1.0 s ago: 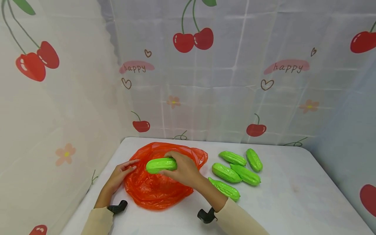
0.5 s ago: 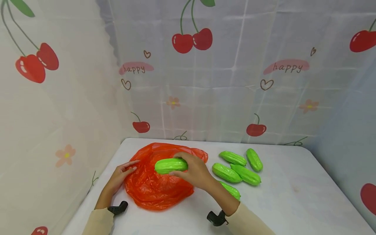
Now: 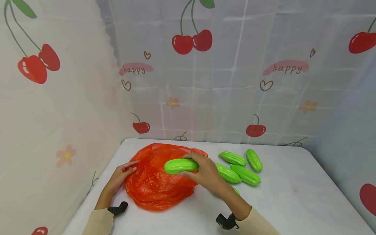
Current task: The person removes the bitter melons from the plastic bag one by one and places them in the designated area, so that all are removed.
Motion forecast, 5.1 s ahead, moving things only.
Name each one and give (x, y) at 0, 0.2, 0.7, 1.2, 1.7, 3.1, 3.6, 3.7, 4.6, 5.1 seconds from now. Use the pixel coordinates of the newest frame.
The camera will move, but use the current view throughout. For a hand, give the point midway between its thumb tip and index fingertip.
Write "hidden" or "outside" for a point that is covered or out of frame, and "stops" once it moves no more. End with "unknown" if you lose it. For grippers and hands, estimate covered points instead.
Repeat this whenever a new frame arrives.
green bitter melon: (181, 166) (185, 165) (193, 166) (199, 168) (213, 168) (244, 163) (254, 161) (256, 160) (267, 162) (273, 162)
right hand: (182, 167) (186, 166) (195, 166) (201, 168) (215, 169) (246, 163) (256, 160) (258, 159) (270, 159) (276, 160)

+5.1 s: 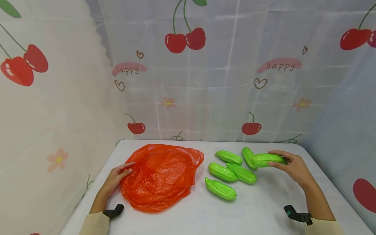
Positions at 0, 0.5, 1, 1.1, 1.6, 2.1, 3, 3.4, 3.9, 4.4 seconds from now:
green bitter melon: (269, 160) (274, 163) (276, 168) (276, 169) (276, 172) (273, 175) stops
right hand: (272, 157) (276, 160) (278, 164) (277, 165) (277, 168) (274, 170) (274, 171) (274, 171) (275, 172) (278, 167)

